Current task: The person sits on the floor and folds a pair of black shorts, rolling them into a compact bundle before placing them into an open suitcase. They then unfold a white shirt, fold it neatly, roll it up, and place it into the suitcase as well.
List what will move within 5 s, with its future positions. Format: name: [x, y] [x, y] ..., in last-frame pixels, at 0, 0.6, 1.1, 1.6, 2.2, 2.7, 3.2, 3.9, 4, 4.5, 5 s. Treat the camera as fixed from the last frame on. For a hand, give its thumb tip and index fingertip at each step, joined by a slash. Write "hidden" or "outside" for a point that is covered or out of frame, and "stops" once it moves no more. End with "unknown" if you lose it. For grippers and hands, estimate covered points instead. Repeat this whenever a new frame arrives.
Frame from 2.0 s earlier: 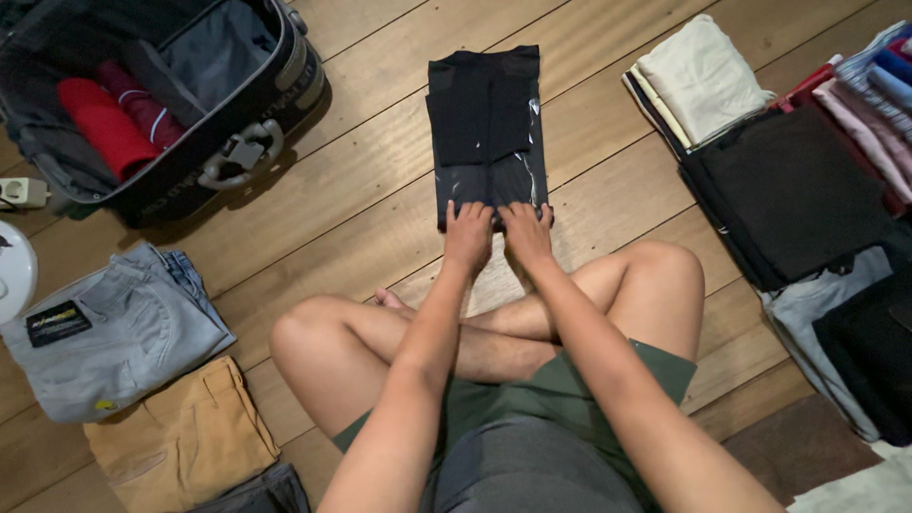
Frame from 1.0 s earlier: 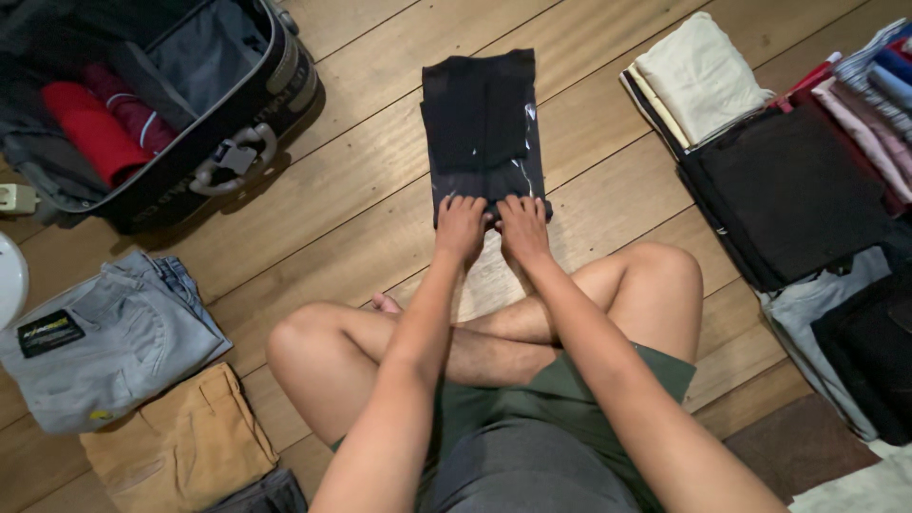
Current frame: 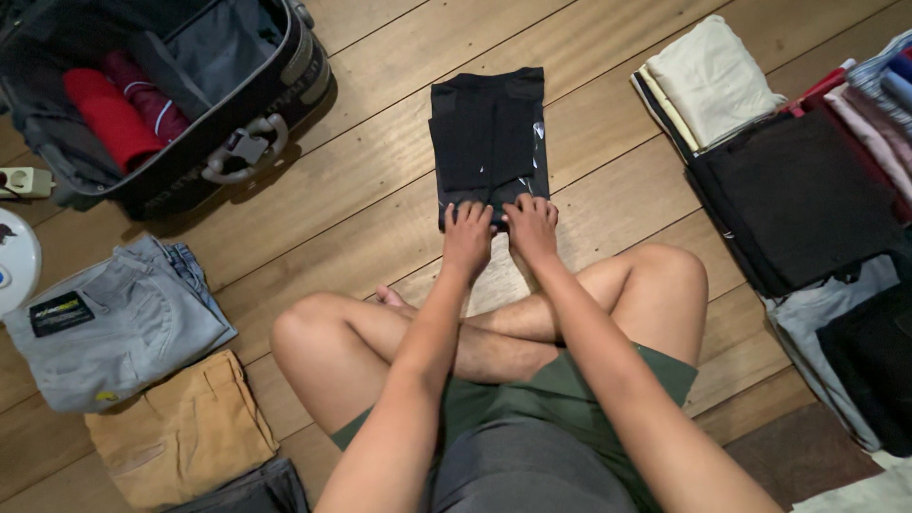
black shorts: [490, 151] [492, 145] [495, 175] [494, 168] [492, 159] [491, 160] [491, 155] [488, 167] [486, 173] stops
left hand: [494, 231]/[489, 208] [499, 220]/[490, 203] [493, 248]/[490, 226] [489, 231]/[488, 219] [486, 204]/[486, 198] [492, 217]/[487, 198] [488, 203]/[485, 189] [491, 222]/[487, 196] [490, 227]/[486, 202] [490, 227]/[486, 202] [492, 220]/[482, 195]
right hand: [504, 220]/[504, 205] [509, 220]/[506, 200] [510, 243]/[506, 225] [512, 231]/[501, 215] [503, 224]/[502, 203] [502, 214]/[501, 196] [505, 212]/[500, 189] [507, 207]/[501, 195] [504, 213]/[501, 201] [511, 225]/[504, 209] [506, 211]/[506, 192]

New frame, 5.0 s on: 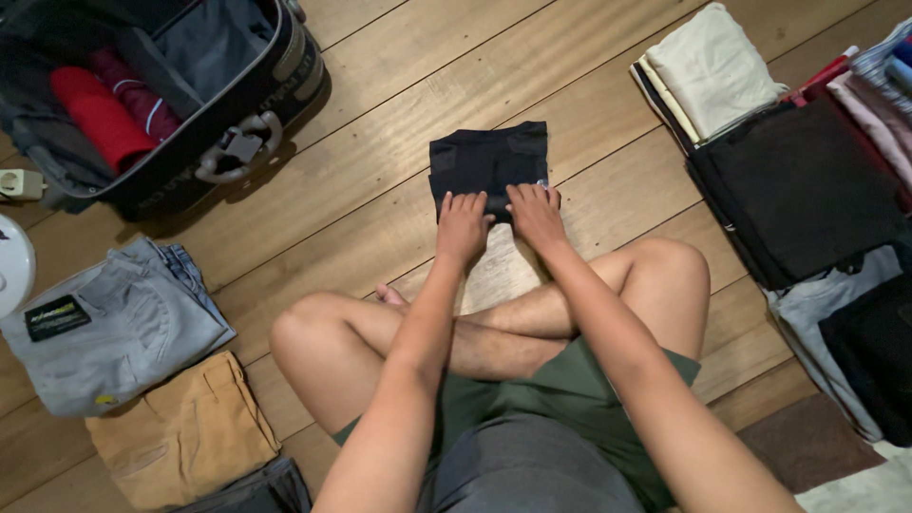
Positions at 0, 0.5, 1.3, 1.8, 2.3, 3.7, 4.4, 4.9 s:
black shorts: [492, 175] [485, 163] [492, 179] [491, 193] [486, 187] [489, 190] [468, 246] [420, 247]
left hand: [493, 218]/[484, 193] [484, 191]/[476, 178] [495, 210]/[483, 191] [486, 195]/[476, 196] [481, 188]/[475, 180] [479, 168]/[471, 174] [468, 221]/[457, 226] [424, 210]/[415, 214]
right hand: [508, 209]/[508, 189] [505, 199]/[504, 178] [513, 198]/[514, 190] [503, 226]/[502, 193] [495, 200]/[499, 172] [497, 183]/[502, 169] [480, 259]/[483, 232] [432, 260]/[430, 223]

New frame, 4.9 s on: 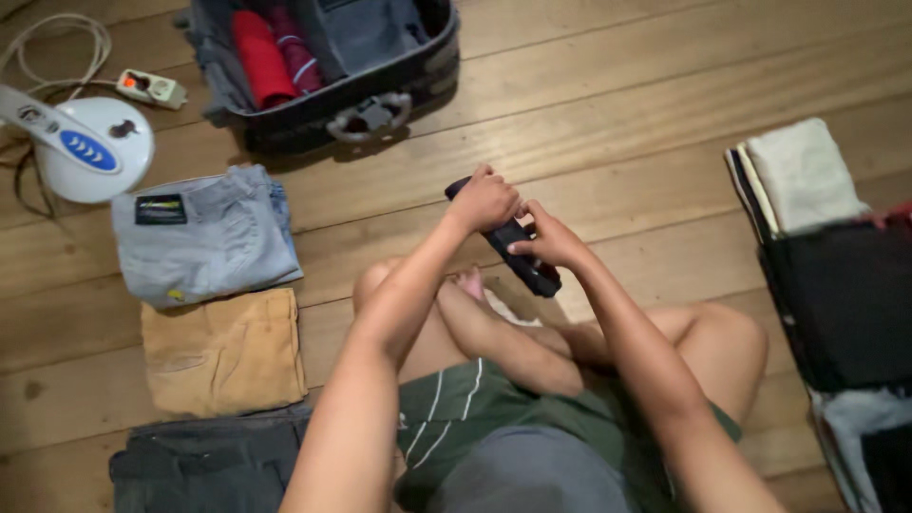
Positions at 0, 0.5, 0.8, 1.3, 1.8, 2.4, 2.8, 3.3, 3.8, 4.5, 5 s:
black shorts: [503, 237] [438, 131] [401, 94] [392, 93] [404, 77] [410, 91] [402, 93] [399, 92] [352, 51] stops
open black suitcase: [331, 50] [344, 47] [356, 50] [369, 70] [388, 87] [377, 69] [378, 64] [381, 69] [378, 77] [352, 55] [341, 59]
left hand: [519, 204]/[508, 206] [386, 112]/[367, 89] [376, 114]/[366, 102] [382, 142]/[382, 136] [396, 158]/[396, 154] [407, 138]/[385, 141] [403, 140]/[385, 138] [401, 137]/[384, 134] [403, 129]/[380, 137] [371, 112]/[343, 95] [386, 115]/[331, 80]
right hand: [513, 251]/[519, 218] [457, 146]/[464, 120] [419, 107]/[426, 85] [409, 103]/[418, 84] [416, 87]/[427, 68] [411, 87]/[421, 65] [400, 97]/[406, 75] [401, 99]/[405, 80] [385, 54]/[394, 32] [430, 86]/[445, 61] [422, 81]/[432, 46]

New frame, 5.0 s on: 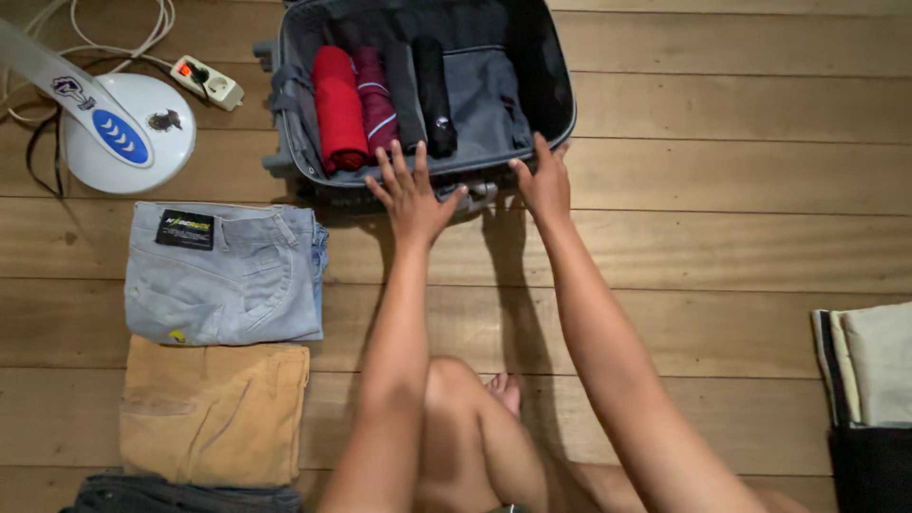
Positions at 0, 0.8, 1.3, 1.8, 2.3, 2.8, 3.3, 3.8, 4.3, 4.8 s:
open black suitcase: [425, 93] [423, 87] [402, 96] stops
white T-shirt with gray print: [879, 365] [879, 365] [879, 365] [879, 365] [879, 365] [879, 365] [888, 376] outside [875, 399] [700, 360]
left hand: [464, 188]/[419, 142] [472, 235]/[428, 177] [557, 346]/[553, 308] [650, 412]/[647, 383] [719, 431]/[719, 414] [797, 419]/[797, 413] [874, 397]/[889, 395] outside outside [678, 353]/[679, 335]
right hand: [513, 160]/[536, 128] [590, 341]/[612, 304] [682, 417]/[703, 390] [706, 440]/[726, 421] [687, 455]/[699, 432] [765, 444]/[792, 433] [833, 465]/[827, 448] [814, 458]/[810, 445] [814, 442]/[807, 429] [798, 439]/[775, 406]

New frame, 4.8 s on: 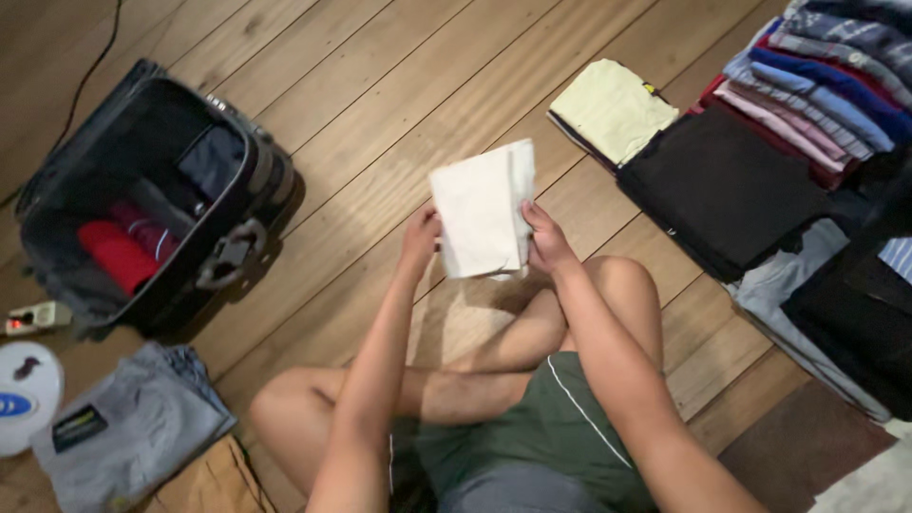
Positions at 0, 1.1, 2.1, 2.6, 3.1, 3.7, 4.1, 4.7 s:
white T-shirt with gray print: [483, 211] [452, 237] [379, 161] [384, 266] [451, 184] [449, 189] [450, 221] [445, 225]
left hand: [439, 218]/[441, 207] [365, 188]/[373, 186] [144, 161]/[136, 131] [129, 262]/[133, 226] [388, 118]/[365, 78] [381, 258]/[375, 258] [372, 248]/[357, 253] [347, 259]/[344, 252]
right hand: [524, 202]/[503, 195] [512, 168]/[484, 136] [580, 31]/[581, 14] [648, 177]/[587, 153] [554, 129]/[565, 94] [498, 257]/[495, 232] [477, 308]/[477, 295] [466, 152]/[462, 151]

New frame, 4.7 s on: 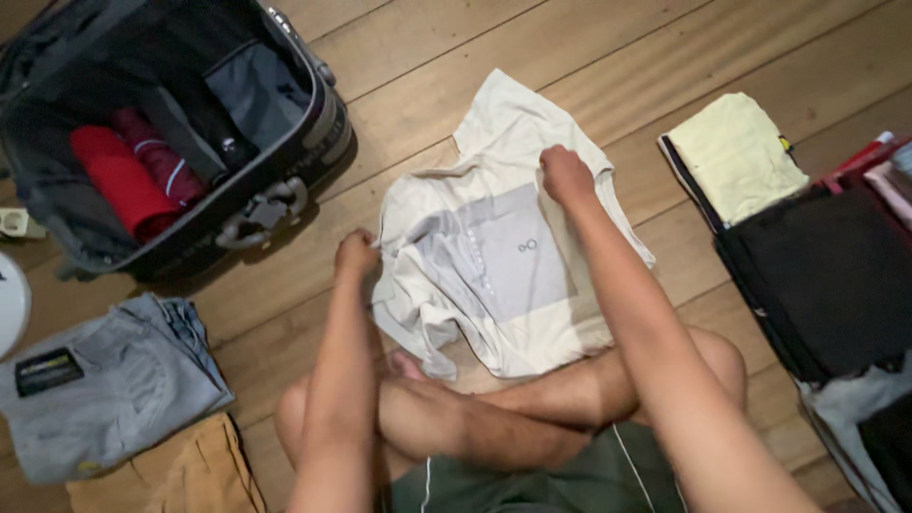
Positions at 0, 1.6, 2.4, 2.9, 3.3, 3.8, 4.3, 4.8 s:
white T-shirt with gray print: [499, 242] outside [503, 188] [506, 196] [518, 213] [517, 237] [514, 207] [502, 201]
left hand: [374, 248]/[371, 238] [299, 46]/[312, 27] [371, 288]/[372, 283] [375, 306]/[366, 297] [372, 320]/[369, 309] [336, 340]/[346, 327] [331, 233]/[325, 222] [355, 299]/[344, 293]
right hand: [547, 167]/[541, 164] [817, 48]/[826, 21] [628, 299]/[625, 291] [662, 308]/[648, 291] [703, 339]/[687, 315] [728, 329]/[710, 311] [694, 176]/[702, 164] [657, 265]/[670, 262]

